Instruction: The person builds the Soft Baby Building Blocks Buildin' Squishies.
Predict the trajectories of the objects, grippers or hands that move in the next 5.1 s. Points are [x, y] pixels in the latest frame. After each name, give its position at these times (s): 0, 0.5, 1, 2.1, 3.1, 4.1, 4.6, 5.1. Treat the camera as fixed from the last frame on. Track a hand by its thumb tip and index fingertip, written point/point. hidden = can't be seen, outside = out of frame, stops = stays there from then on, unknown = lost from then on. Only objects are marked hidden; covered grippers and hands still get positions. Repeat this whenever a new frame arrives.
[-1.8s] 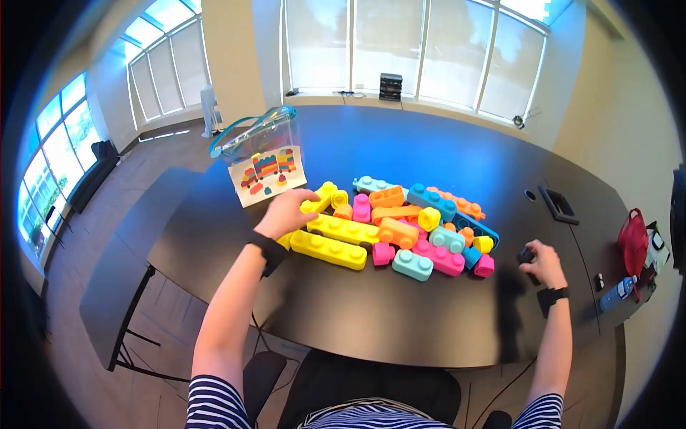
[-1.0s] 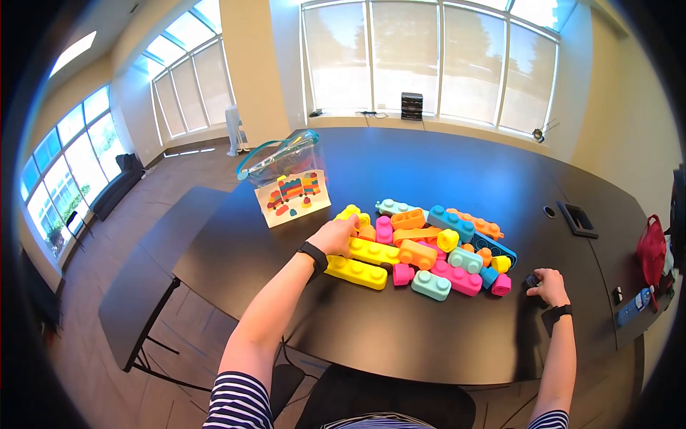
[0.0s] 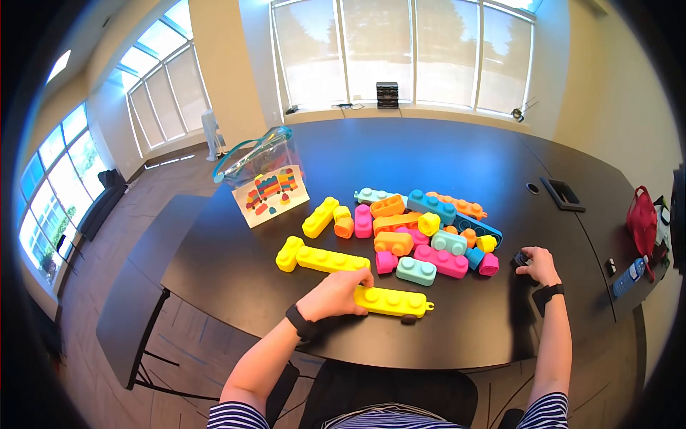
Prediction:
yellow wheeled base: [390, 302] [396, 304] [400, 304] [401, 306] [407, 306] [404, 312] stops
pink single-stud block: [386, 262] [388, 262] [364, 267] [378, 296] stops
pink three-stud block: [442, 261] [442, 261] [442, 261] [442, 261] [442, 261] [409, 292] [409, 298] [408, 298]
left hand: [365, 312]/[368, 286] [381, 273]/[381, 248] [366, 285]/[365, 255] [384, 313]/[389, 283] [379, 312]/[379, 288] stops
right hand: [519, 274]/[525, 250] [511, 256]/[519, 232] [413, 318]/[409, 286] [412, 320]/[404, 289] [420, 298]/[417, 277] [426, 306]/[412, 280] [429, 311]/[411, 289] [416, 321]/[409, 284]

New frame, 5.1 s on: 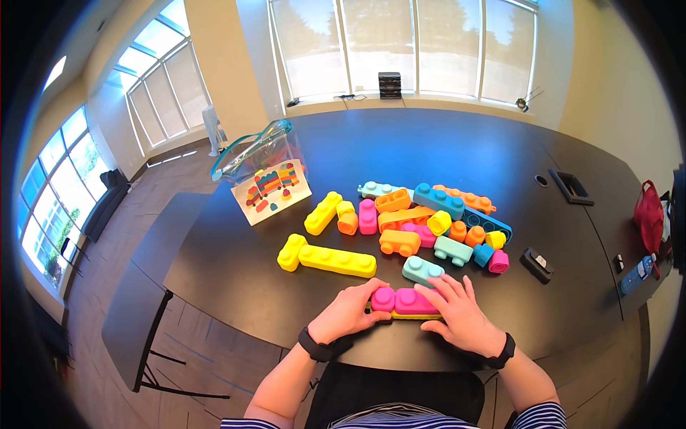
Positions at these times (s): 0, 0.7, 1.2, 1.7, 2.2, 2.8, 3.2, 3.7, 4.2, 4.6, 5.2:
yellow single-stud block: [345, 209] [345, 209] [345, 209] [343, 203] [394, 291] [401, 293] [399, 295] [392, 295] [392, 295] stops
mint two-stud block: [423, 271] [423, 271] [423, 271] [423, 271] [423, 271] [423, 271] [423, 271] [419, 270] [431, 295] [426, 297] [423, 299]
left hand: [390, 318]/[387, 288] [352, 293]/[357, 257] [333, 212]/[353, 200] [343, 217]/[340, 194] [392, 309]/[400, 277] [406, 309]/[415, 276] [403, 312]/[414, 280] [396, 314]/[399, 281] [397, 317]/[400, 281] [398, 315]/[399, 281] [395, 313]/[393, 282]
right hand: [426, 324]/[418, 287] [424, 325]/[408, 290] [423, 325]/[406, 290] [426, 322]/[406, 289] [428, 313]/[423, 271] [423, 315]/[421, 269] [420, 316]/[416, 268] [427, 283]/[426, 260] [442, 308]/[432, 280] [438, 311]/[426, 284] [433, 311]/[422, 283]

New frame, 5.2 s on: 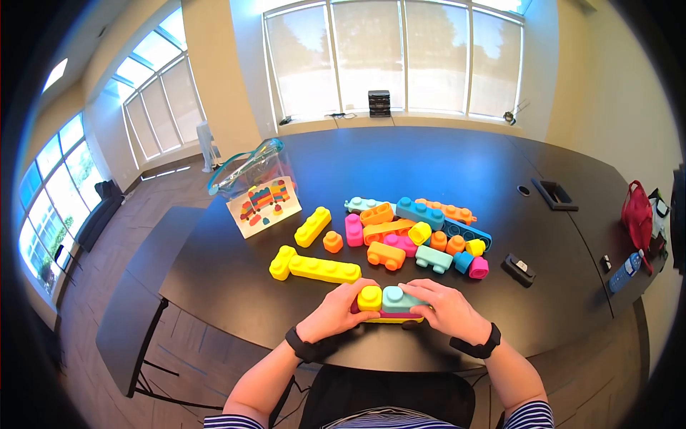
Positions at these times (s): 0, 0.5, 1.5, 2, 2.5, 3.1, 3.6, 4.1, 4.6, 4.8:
yellow wheeled base: [390, 320] [383, 319] [390, 320] [398, 320] [392, 319] [376, 319] [366, 320] [368, 318] [373, 319] [375, 318]
pink three-stud block: [396, 315] [393, 315] [396, 314] [400, 314] [395, 315] [383, 315] [373, 315] [375, 314] [380, 314] [381, 314]
yellow single-stud block: [370, 298] [372, 299] [368, 295] hidden hidden [355, 297] [343, 296] [343, 296] [347, 296] [349, 296]
mint two-stud block: [403, 300] [407, 300] [410, 299] [413, 298] [409, 299] [395, 300] [382, 300] [384, 299] [389, 300] [390, 299]
orange single-stud block: [332, 241] [332, 241] [389, 285] [395, 295] [390, 294] [373, 291] [362, 292] [362, 292] [366, 292] [367, 292]
yellow single-stud block: [419, 233] [419, 233] [419, 233] [419, 233] [419, 233] [419, 233] [419, 233] [409, 265] [417, 270] [417, 270]
left hand: [378, 315]/[376, 286] [360, 290]/[359, 251] [387, 302]/[406, 271] [392, 310]/[411, 280] [388, 310]/[407, 280] [379, 313]/[380, 282] [366, 312]/[365, 282] [366, 312]/[366, 281] [372, 312]/[370, 280] [374, 312]/[371, 281]
right hand: [414, 311]/[402, 286] [423, 313]/[423, 270] [413, 315]/[414, 283] [412, 314]/[412, 284] [409, 314]/[408, 284] [413, 312]/[398, 284] [424, 230]/[416, 213] [402, 299]/[397, 290] [446, 242]/[446, 230] [440, 247]/[443, 232]

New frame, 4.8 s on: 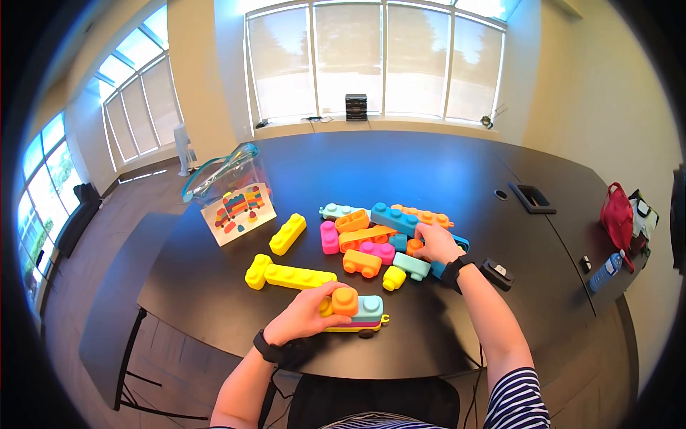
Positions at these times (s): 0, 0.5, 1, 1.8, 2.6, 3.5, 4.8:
yellow wheeled base: [353, 328] [348, 334] [347, 338] [328, 333] [277, 319] [242, 234] [280, 227]
pink three-stud block: [359, 324] [357, 326] [356, 326] [342, 326] [311, 326] [256, 228] [293, 223]
yellow single-stud block: [326, 307] [327, 308] [327, 308] [315, 312] [285, 314] [235, 222] [274, 215]
mint two-stud block: [368, 309] [367, 312] [365, 320] [350, 321] [319, 322] [260, 217] [299, 212]
orange single-stud block: [344, 301] [346, 303] [345, 304] [335, 304] [300, 305] [245, 204] [287, 200]
orange single-stud block: [415, 247] [379, 289] [372, 303] [363, 302] [329, 303] [265, 198] [304, 195]
yellow three-stud block: [287, 234] [287, 234] [287, 234] [287, 234] [320, 257] [362, 266] [406, 290]
yellow four-stud block: [300, 278] [300, 278] [300, 278] [300, 278] [300, 278] [312, 297] [343, 323]
yellow two-stud block: [258, 271] [258, 271] [258, 271] [258, 271] [258, 271] [258, 271] [285, 267]
left hand: [351, 321]/[348, 291] [352, 322]/[347, 292] [353, 324]/[347, 293] [316, 338]/[316, 304] [292, 338]/[288, 310] [245, 249]/[239, 225] [284, 280]/[279, 259]
right hand: [417, 254]/[420, 239] [382, 297]/[377, 275] [375, 312]/[369, 289] [316, 239]/[310, 220] [317, 269]/[321, 246] [335, 297]/[313, 284] [373, 324]/[358, 312]

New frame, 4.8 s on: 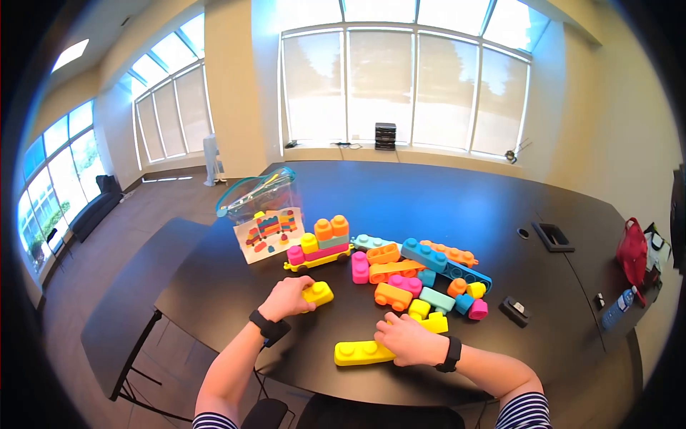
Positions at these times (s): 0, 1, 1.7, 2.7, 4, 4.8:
yellow three-stud block: [432, 324] [434, 317] [434, 318] [454, 273] stops
yellow four-stud block: [370, 352] [402, 343] stops
yellow two-stud block: [317, 294] [340, 293] stops
mint wheeled base: [372, 242] [389, 245] [383, 224] [385, 320] [355, 330] [359, 332]
orange four-stud block: [397, 270] [397, 270] [397, 270] [397, 270] [355, 315] [364, 319]
left hand: [315, 306]/[311, 285] [374, 244]/[382, 240] [359, 232]/[368, 212] [363, 333]/[365, 305] [324, 331]/[329, 313] [330, 326]/[330, 318]
right hand: [399, 354]/[385, 342] [440, 345]/[423, 313] [438, 347]/[429, 306] [464, 283]/[466, 265] [371, 321]/[364, 307] [384, 323]/[357, 306]

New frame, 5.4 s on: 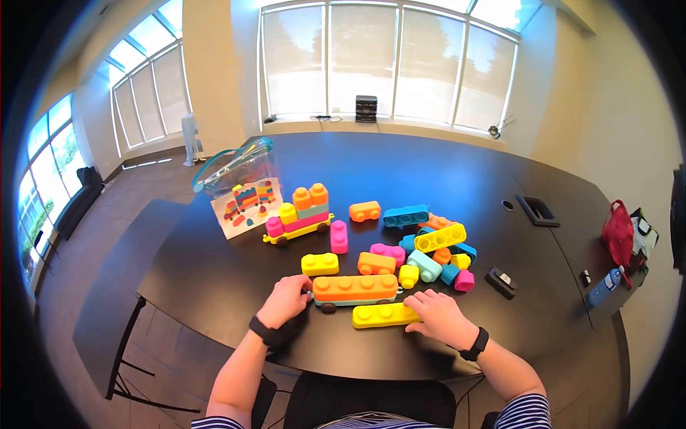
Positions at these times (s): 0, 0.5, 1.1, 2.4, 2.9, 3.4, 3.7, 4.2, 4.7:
yellow three-stud block: [441, 238] [441, 238] [441, 238] [441, 238] [441, 238] [441, 238] [441, 238] [441, 238] [407, 250]
yellow four-stud block: [388, 314] [449, 300] [453, 293] stops
mint wheeled base: [354, 301] [360, 302] [357, 312] [347, 314] [353, 313] [350, 316] [355, 317] stops
orange four-stud block: [355, 287] [357, 288] [356, 298] [354, 299] [355, 299] [350, 301] [356, 303] stops
blue single-stud block: [449, 273] [449, 273] [447, 270] [325, 290] [325, 289] [321, 291] stops
left hand: [307, 298]/[310, 285] [332, 307]/[335, 276] [329, 314]/[328, 283] [333, 312]/[329, 280] [331, 307]/[329, 282] [326, 310]/[326, 284] stops
right hand: [410, 330]/[409, 306] [472, 309]/[466, 289] [443, 279]/[450, 261] [331, 306]/[319, 274] [373, 313]/[369, 286] [368, 316]/[365, 288] [437, 285]/[442, 273] [458, 249]/[456, 226] [419, 261]/[423, 243]

